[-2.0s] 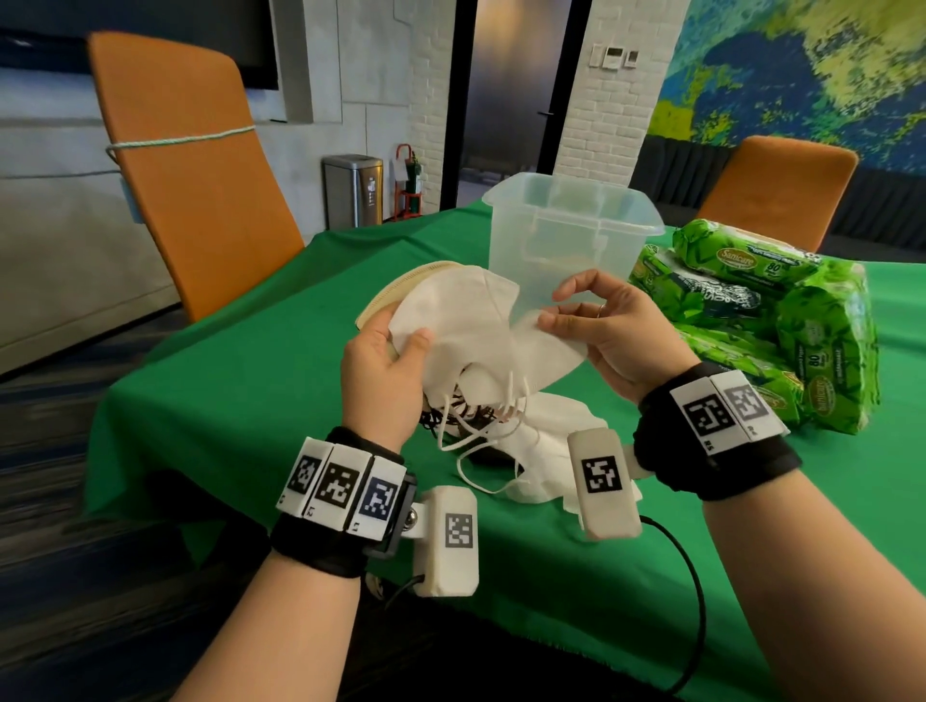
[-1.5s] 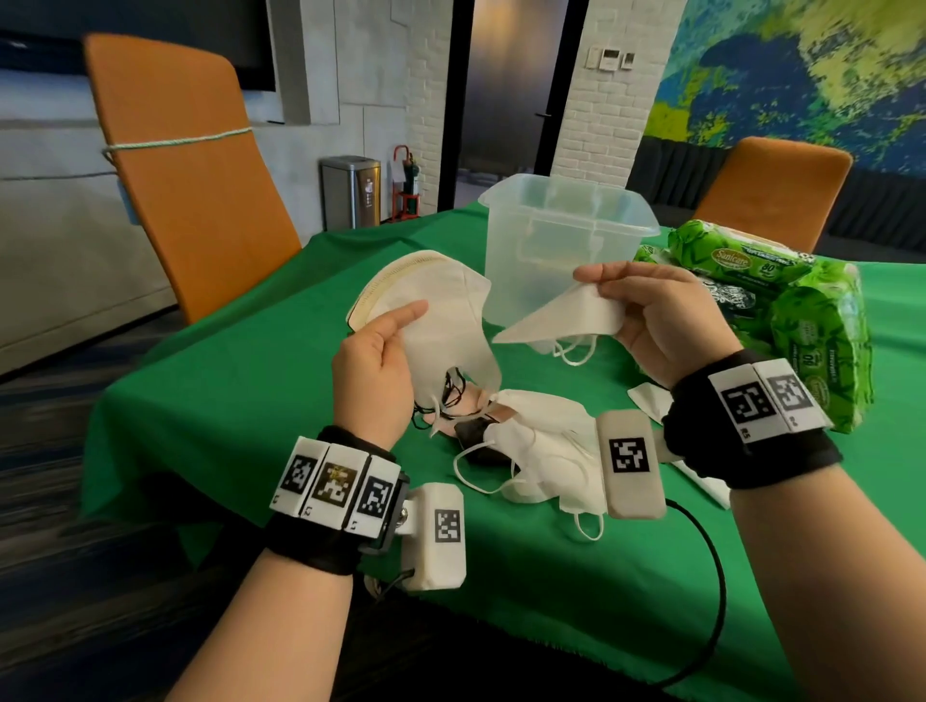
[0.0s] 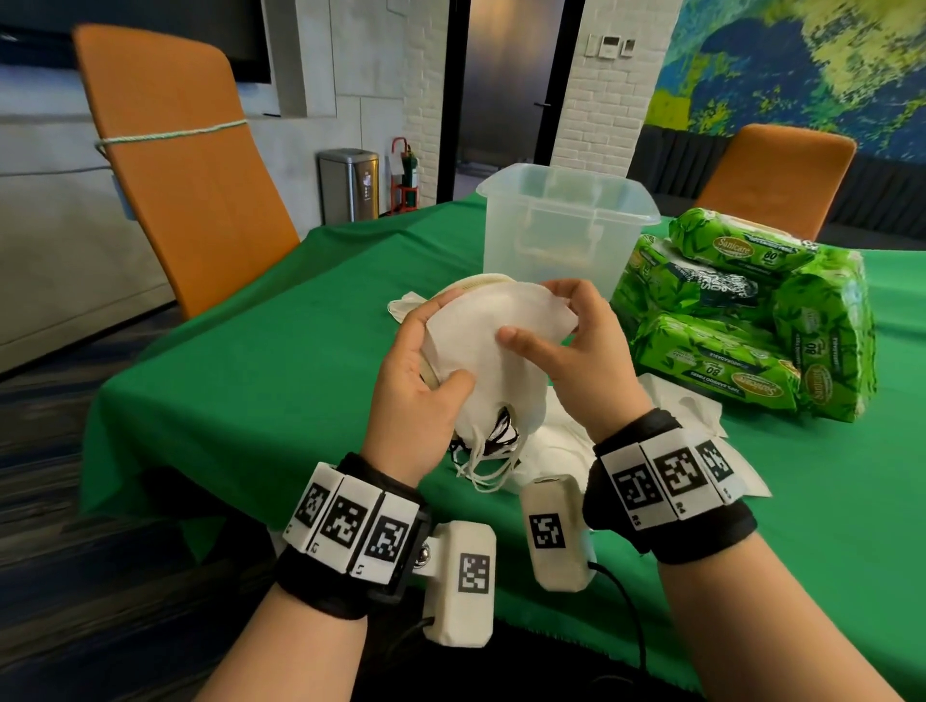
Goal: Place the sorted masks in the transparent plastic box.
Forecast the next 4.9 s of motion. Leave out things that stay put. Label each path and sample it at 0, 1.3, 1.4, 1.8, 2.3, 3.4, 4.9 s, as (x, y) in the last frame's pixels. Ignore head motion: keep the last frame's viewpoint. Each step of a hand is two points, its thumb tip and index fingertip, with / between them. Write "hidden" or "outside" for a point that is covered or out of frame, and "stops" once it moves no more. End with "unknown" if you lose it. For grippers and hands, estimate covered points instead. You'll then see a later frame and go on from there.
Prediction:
stack of face masks: (480, 347) (494, 376) (492, 377) (486, 378) (490, 383) (490, 366) (400, 351)
white face mask: (495, 347) (501, 379) (498, 380) (496, 385) (494, 383) (493, 366) (403, 351)
left hand: (472, 372)/(467, 294) (486, 382)/(479, 322) (475, 383)/(474, 324) (483, 371)/(463, 329) (481, 372)/(475, 332) (479, 359)/(444, 265) (367, 362)/(385, 320)
right hand: (492, 322)/(532, 289) (505, 374)/(526, 318) (511, 360)/(525, 325) (526, 367)/(536, 363) (513, 359)/(538, 346) (522, 354)/(537, 305) (480, 380)/(493, 364)

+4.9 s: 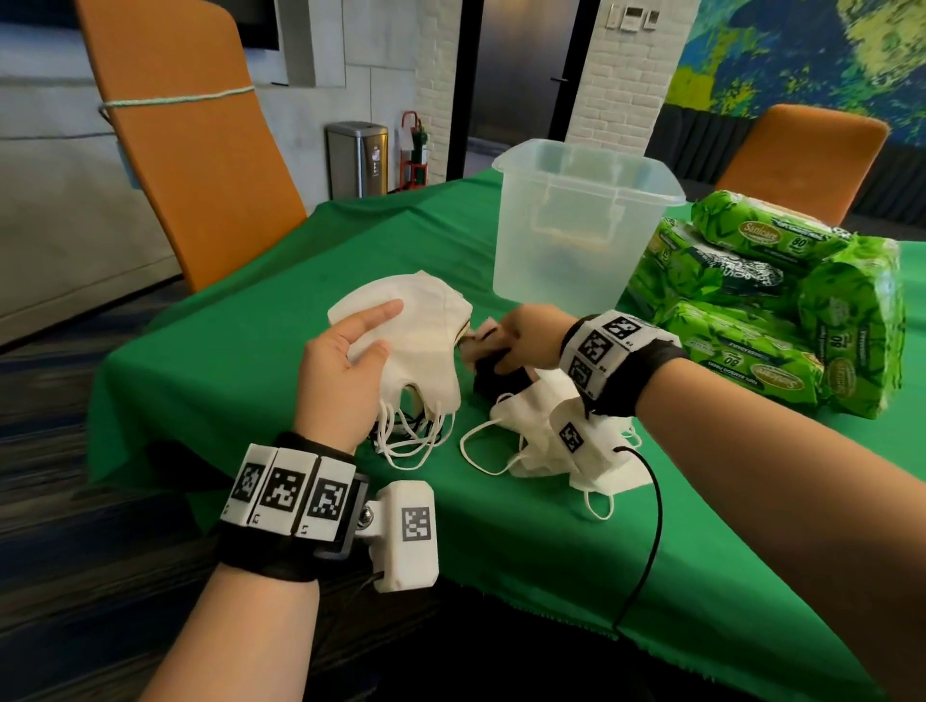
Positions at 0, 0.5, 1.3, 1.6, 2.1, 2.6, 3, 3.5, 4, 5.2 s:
stack of face masks: (412, 333) (458, 327) (439, 299) (442, 302) (442, 301) (417, 278) (418, 278) (425, 276) (423, 278) (470, 332)
white face mask: (415, 333) (458, 327) hidden hidden hidden hidden hidden hidden hidden hidden
black face mask: (499, 376) (518, 283) (481, 322) (484, 325) (501, 340) (477, 320) (465, 327) hidden hidden (504, 362)
pink face mask: (482, 340) (571, 246) (540, 267) (556, 270) (567, 281) (562, 291) (522, 321) (492, 330) (493, 337) (455, 336)
left hand: (378, 343)/(397, 300) (452, 297)/(452, 286) (469, 332)/(462, 313) (472, 329)/(470, 324) (463, 344)/(461, 317) (446, 326)/(443, 295) (435, 331)/(443, 292) (461, 335)/(454, 305) (462, 337)/(450, 309) (473, 342)/(505, 347)
right hand: (492, 365)/(505, 348) (534, 258)/(537, 243) (566, 278)/(568, 277) (584, 265)/(581, 264) (601, 272)/(588, 248) (588, 270)/(558, 225) (520, 304)/(530, 254) (522, 313)/(541, 273) (509, 325)/(522, 327) (506, 313)/(495, 282)

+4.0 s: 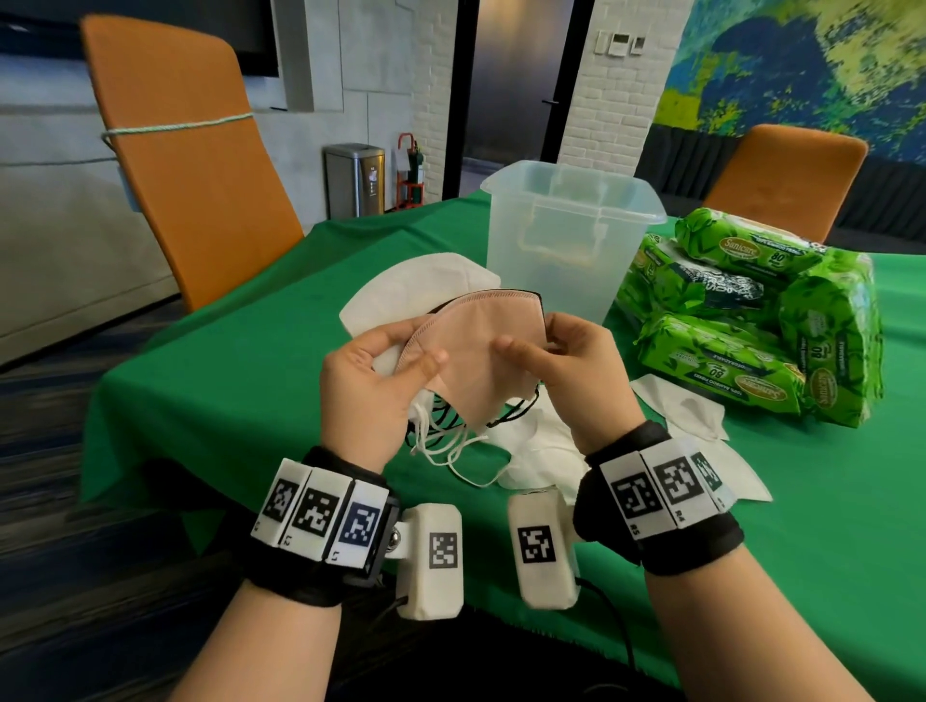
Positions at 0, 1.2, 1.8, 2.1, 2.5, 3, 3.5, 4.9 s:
stack of face masks: (409, 294) (454, 345) (486, 383) (485, 380) (432, 348) (354, 304) (356, 301) (413, 331)
black face mask: hidden (488, 374) (501, 386) (496, 383) (442, 341) (360, 297) (362, 295) (413, 324)
pink face mask: (477, 350) (440, 349) hidden hidden hidden hidden hidden hidden
white face mask: hidden (417, 306) (417, 306) (417, 306) (417, 306) (417, 306) (420, 301) (480, 313)
left hand: (448, 350)/(435, 324) (458, 355)/(488, 359) (501, 374)/(484, 402) (490, 368)/(495, 364) (412, 345)/(425, 303) (345, 314)/(342, 269) (344, 312)/(346, 270) (434, 350)/(432, 306)
right hand: (493, 338)/(506, 340) (490, 327)/(478, 297) (498, 341)/(494, 328) (487, 344)/(511, 332) (429, 298)/(446, 278) (430, 295)/(443, 280) (435, 301)/(433, 297) (522, 328)/(517, 327)

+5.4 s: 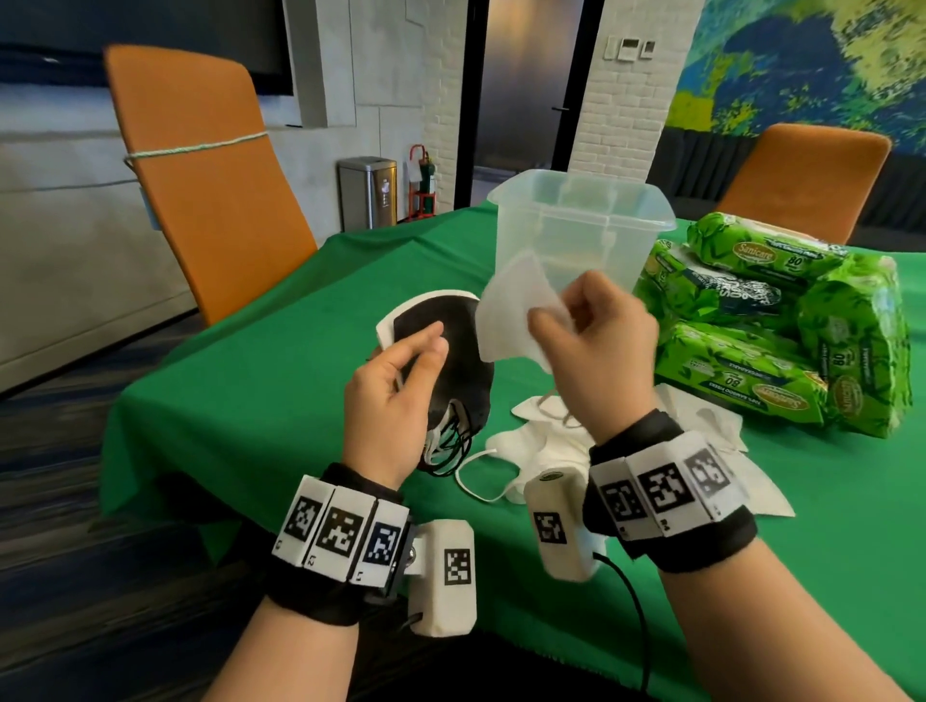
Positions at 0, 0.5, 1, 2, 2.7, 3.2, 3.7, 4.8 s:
stack of face masks: (441, 355) (451, 371) (456, 383) (461, 394) (471, 393) (453, 379) (464, 382) (450, 409)
black face mask: (451, 355) (443, 340) (434, 326) hidden hidden hidden hidden hidden
white face mask: (514, 308) (452, 362) (442, 388) (443, 398) (452, 406) (450, 403) (477, 412) hidden
bunch of white face masks: (543, 441) (543, 441) (543, 441) (543, 441) (543, 441) (543, 441) (571, 467) (490, 356)
left hand: (447, 336)/(445, 317) (438, 344)/(451, 342) (454, 374)/(455, 350) (454, 366)/(437, 341) (463, 374)/(470, 343) (455, 397)/(446, 341) (463, 400)/(458, 340) (400, 317)/(448, 321)
right hand: (536, 313)/(561, 327) (488, 340)/(467, 312) (465, 350)/(478, 332) (471, 354)/(479, 345) (472, 361)/(479, 331) (565, 404)/(563, 367) (537, 477)/(544, 412) (524, 357)/(500, 340)

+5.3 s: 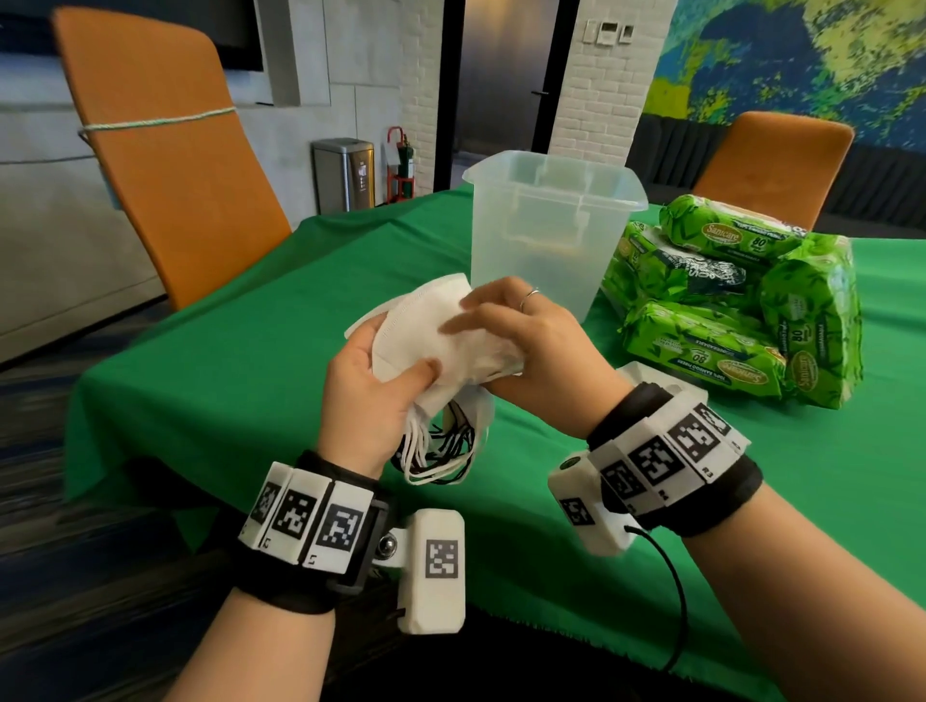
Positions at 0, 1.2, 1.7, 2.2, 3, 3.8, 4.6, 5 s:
stack of face masks: (431, 376) (410, 350) (411, 357) (418, 356) (396, 337) (382, 318) (375, 324) (406, 333)
bunch of white face masks: (441, 336) (535, 303) (448, 358) (427, 367) (468, 356) (492, 404) (531, 356) (497, 320)
left hand: (446, 363)/(419, 310) (415, 355)/(414, 318) (450, 375)/(436, 317) (430, 339)/(405, 294) (419, 358)/(428, 332) (404, 344)/(384, 295) (362, 341)/(376, 326) (445, 380)/(443, 322)
right hand: (460, 376)/(439, 329) (588, 260)/(599, 263) (458, 301)/(484, 300) (454, 315)/(472, 274) (496, 312)/(516, 305) (504, 375)/(511, 363) (562, 316)/(570, 312) (522, 299)/(521, 294)

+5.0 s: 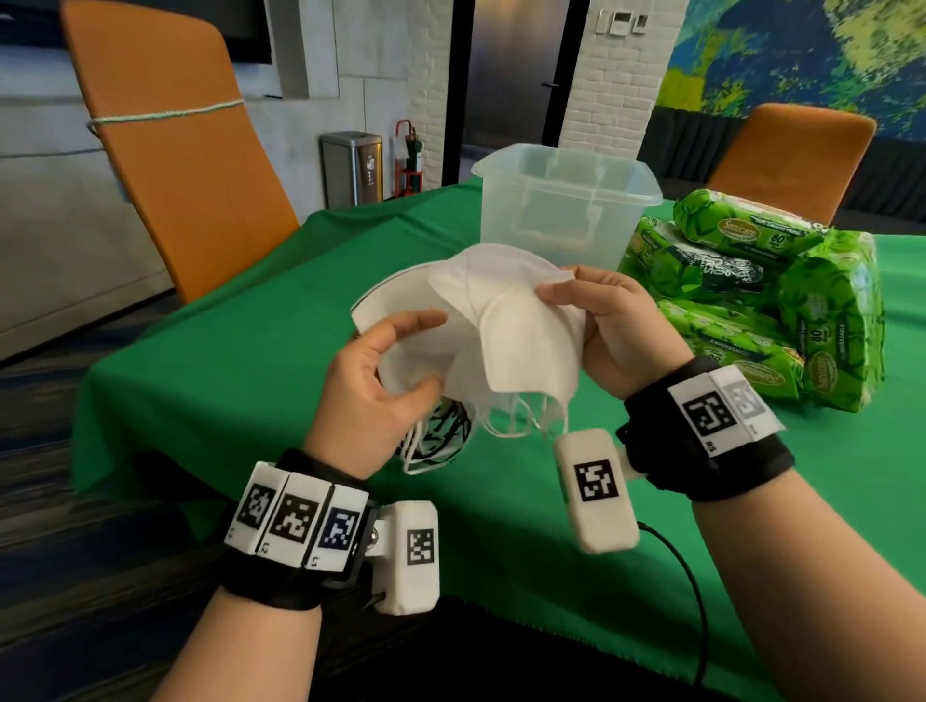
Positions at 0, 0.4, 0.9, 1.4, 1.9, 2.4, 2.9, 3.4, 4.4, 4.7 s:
stack of face masks: (412, 330) (422, 340) (406, 338) (413, 339) (404, 334) (393, 327) (401, 332) (399, 323) (377, 308) (381, 310)
bunch of white face masks: (509, 321) (500, 322) (493, 332) (510, 329) (556, 309) (465, 342) (476, 356) (478, 349) (465, 341) (465, 349)
left hand: (452, 379)/(450, 319) (487, 381)/(474, 336) (439, 366)/(443, 339) (434, 355)/(438, 328) (408, 354)/(427, 336) (444, 351)/(431, 330) (442, 369)/(437, 341) (426, 351)/(434, 327) (410, 342)/(416, 317) (413, 343)/(423, 321)
right hand: (531, 295)/(531, 290) (519, 299)/(515, 295) (529, 299)/(524, 293) (544, 301)/(541, 298) (562, 268)/(590, 285) (475, 331)/(452, 324) (460, 344)/(477, 274) (497, 299)/(504, 280) (507, 310)/(518, 317) (500, 328)/(511, 324)

